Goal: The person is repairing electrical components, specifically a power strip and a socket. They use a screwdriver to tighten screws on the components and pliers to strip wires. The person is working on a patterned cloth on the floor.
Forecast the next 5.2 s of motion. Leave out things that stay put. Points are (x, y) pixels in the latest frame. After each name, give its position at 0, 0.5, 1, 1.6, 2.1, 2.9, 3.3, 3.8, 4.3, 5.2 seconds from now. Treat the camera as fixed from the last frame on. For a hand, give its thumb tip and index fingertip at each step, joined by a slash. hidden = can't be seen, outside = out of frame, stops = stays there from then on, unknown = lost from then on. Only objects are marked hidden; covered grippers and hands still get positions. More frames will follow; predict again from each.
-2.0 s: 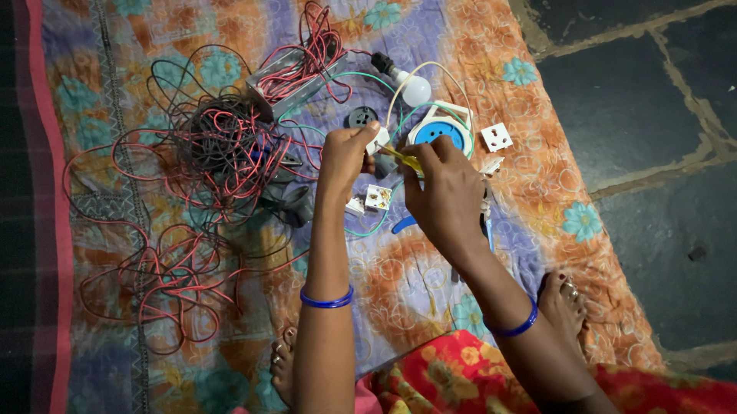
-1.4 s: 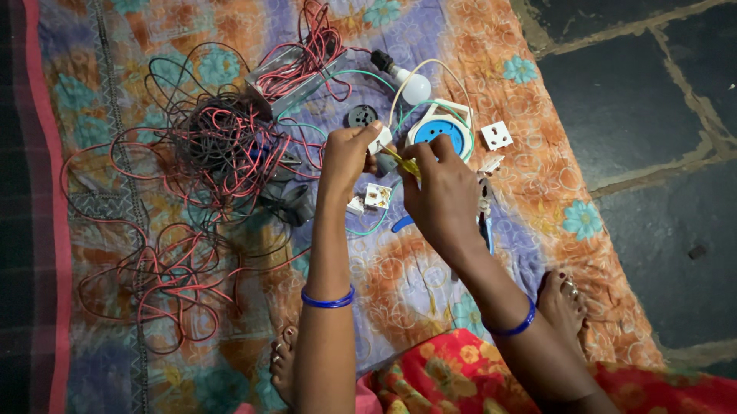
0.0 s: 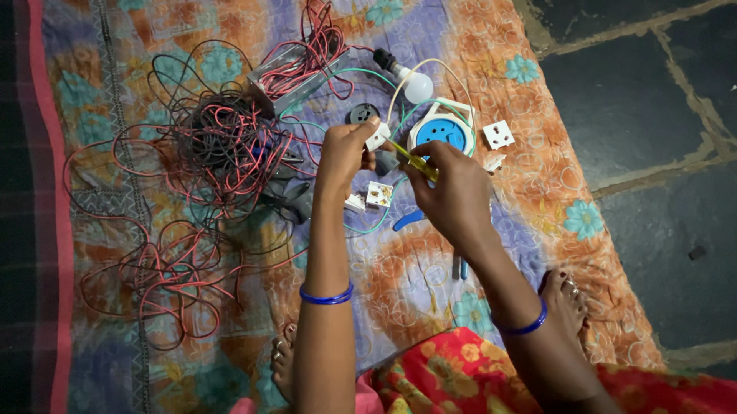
two-pin plug on cream cord: (378, 136) (379, 136) (381, 136) (382, 135) (381, 134) (380, 135) (393, 137) (383, 133) (385, 129) (387, 128)
left hand: (375, 118)/(387, 136) (376, 118)/(388, 135) (379, 119)/(389, 138) (379, 119)/(387, 139) (378, 116)/(386, 139) (379, 118)/(389, 137) (394, 134)/(396, 130) (370, 124)/(378, 131) stops
right hand: (406, 168)/(415, 152) (405, 162)/(410, 159) (404, 160)/(405, 166) (404, 167)/(412, 153) (408, 165)/(407, 148) (409, 163)/(419, 153) (408, 158)/(399, 158) (414, 159)/(407, 147) (419, 162)/(405, 160) (415, 158)/(408, 156)

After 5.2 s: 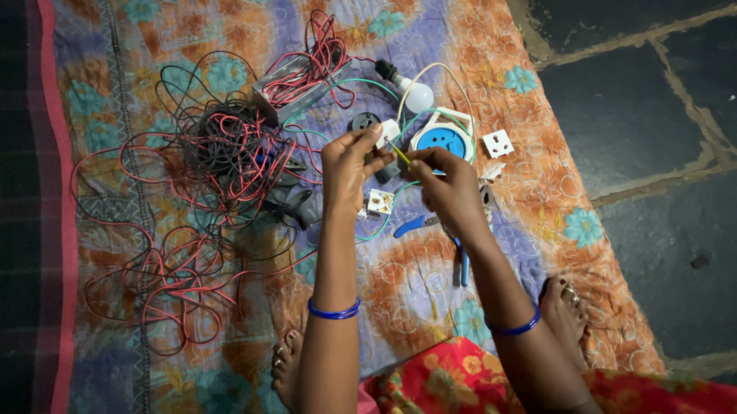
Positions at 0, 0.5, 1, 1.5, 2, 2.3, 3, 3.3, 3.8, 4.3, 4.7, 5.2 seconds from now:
yellow screwdriver: (405, 159) (408, 158) (409, 160) (415, 165) (416, 164) (416, 165) (411, 159) (416, 163) (416, 165) (417, 162) (428, 145) (428, 142)
right hand: (415, 162)/(408, 160) (413, 160)/(425, 168) (408, 165)/(423, 170) (404, 168)/(424, 161) (406, 166)/(425, 159) (408, 170)/(424, 157) (408, 164)/(420, 160) (408, 168)/(420, 153) (404, 168)/(420, 154) (417, 171)/(424, 152) (411, 161)/(412, 156) (405, 151)/(408, 134)

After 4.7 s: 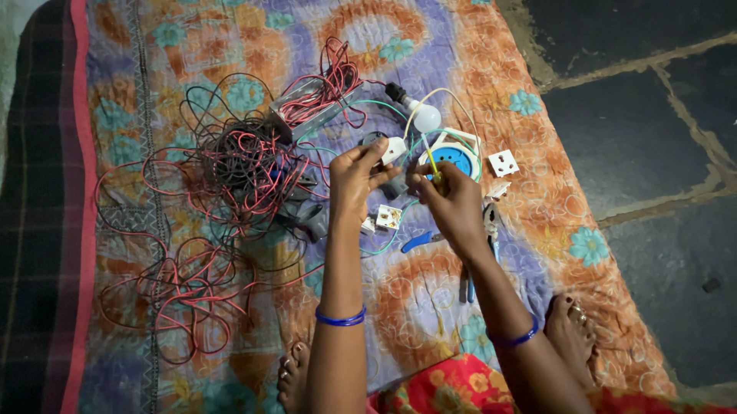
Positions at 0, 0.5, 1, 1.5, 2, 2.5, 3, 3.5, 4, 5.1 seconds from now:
yellow screwdriver: (433, 163) (433, 161) (420, 157) (414, 165) (435, 153) (426, 159) (440, 150) (529, 142) (556, 194) (525, 184)
two-pin plug on cream cord: (393, 149) (401, 154) (411, 164) (405, 174) (414, 159) (411, 166) (419, 156) (426, 158) (483, 191) (481, 174)
white plug cover half: hidden hidden hidden hidden hidden hidden hidden (494, 142) (531, 202) hidden
left hand: (382, 142)/(389, 147) (389, 148)/(396, 149) (398, 155)/(405, 155) (391, 147)/(416, 154) (387, 144)/(413, 153) (396, 145)/(416, 147) (395, 146)/(418, 151) (411, 153)/(433, 149) (479, 181)/(494, 176) (474, 174)/(487, 170)
right hand: (417, 178)/(418, 174) (411, 168)/(414, 153) (414, 177)/(417, 145) (408, 188)/(413, 161) (419, 172)/(420, 146) (415, 181)/(413, 149) (424, 168)/(425, 142) (504, 157)/(512, 134) (541, 207)/(542, 196) (511, 189)/(512, 186)

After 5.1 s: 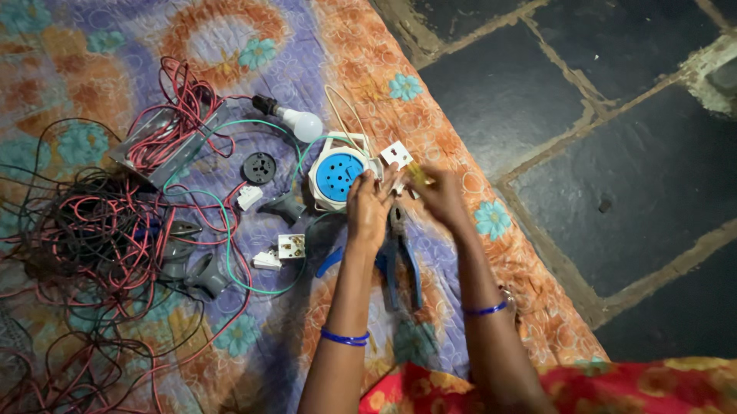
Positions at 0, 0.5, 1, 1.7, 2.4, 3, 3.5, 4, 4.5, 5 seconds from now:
yellow screwdriver: (416, 173) (434, 173) (431, 172) (414, 149) (447, 138) (459, 206) (470, 270) stops
two-pin plug on cream cord: (375, 171) (377, 180) (393, 179) (387, 167) (377, 161) (373, 155) (365, 142) (362, 144) (365, 144) (357, 141)
white plug cover half: hidden (413, 186) (415, 186) (428, 196) stops
small blue wire cutters: (334, 259) (334, 259) (334, 259) (334, 259) (334, 259) (334, 259) (334, 259) (364, 279) (376, 278) (352, 287)
left hand: (368, 173)/(380, 166) (374, 182)/(380, 181) (384, 181)/(392, 171) (378, 174)/(387, 165) (377, 161)/(374, 157) (374, 164)/(380, 154) (366, 152)/(370, 137) (347, 138)/(360, 133) (350, 139)/(362, 125) (342, 134)/(350, 119)
right hand: (405, 179)/(406, 175) (424, 179)/(430, 181) (423, 178)/(429, 176) (408, 149)/(407, 145) (426, 153)/(423, 153) (434, 202)/(447, 209) (387, 256)/(394, 244) (381, 250)/(392, 233) (331, 296)/(339, 248) (355, 295)/(362, 235)

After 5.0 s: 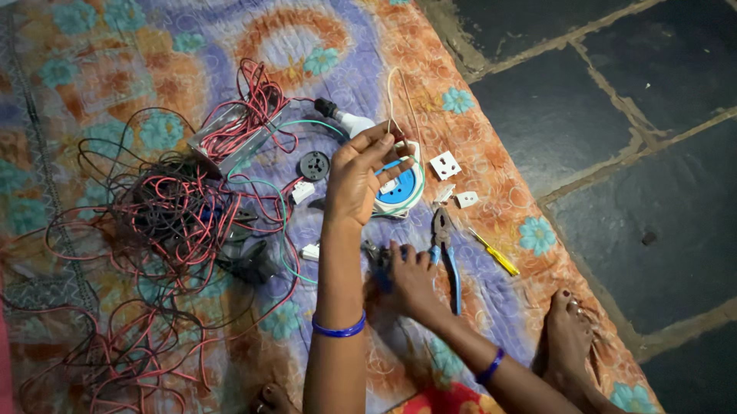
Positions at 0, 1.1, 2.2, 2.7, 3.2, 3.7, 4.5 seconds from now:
two-pin plug on cream cord: (400, 147) (396, 150) (401, 157) (400, 158) (395, 162) (394, 168) (376, 181)
small blue wire cutters: (380, 262) (398, 165) (401, 167) (401, 163) (409, 166) (398, 162) (365, 264)
left hand: (386, 140)/(395, 127) (383, 149)/(391, 134) (388, 152)/(392, 139) (390, 153)/(394, 139) (383, 164)/(390, 146) (388, 174)/(394, 156) (382, 187)/(380, 153)
right hand: (384, 301)/(396, 243) (422, 222)/(437, 171) (427, 219)/(441, 170) (432, 223)/(440, 170) (449, 221)/(449, 167) (454, 227)/(446, 172) (361, 307)/(381, 262)

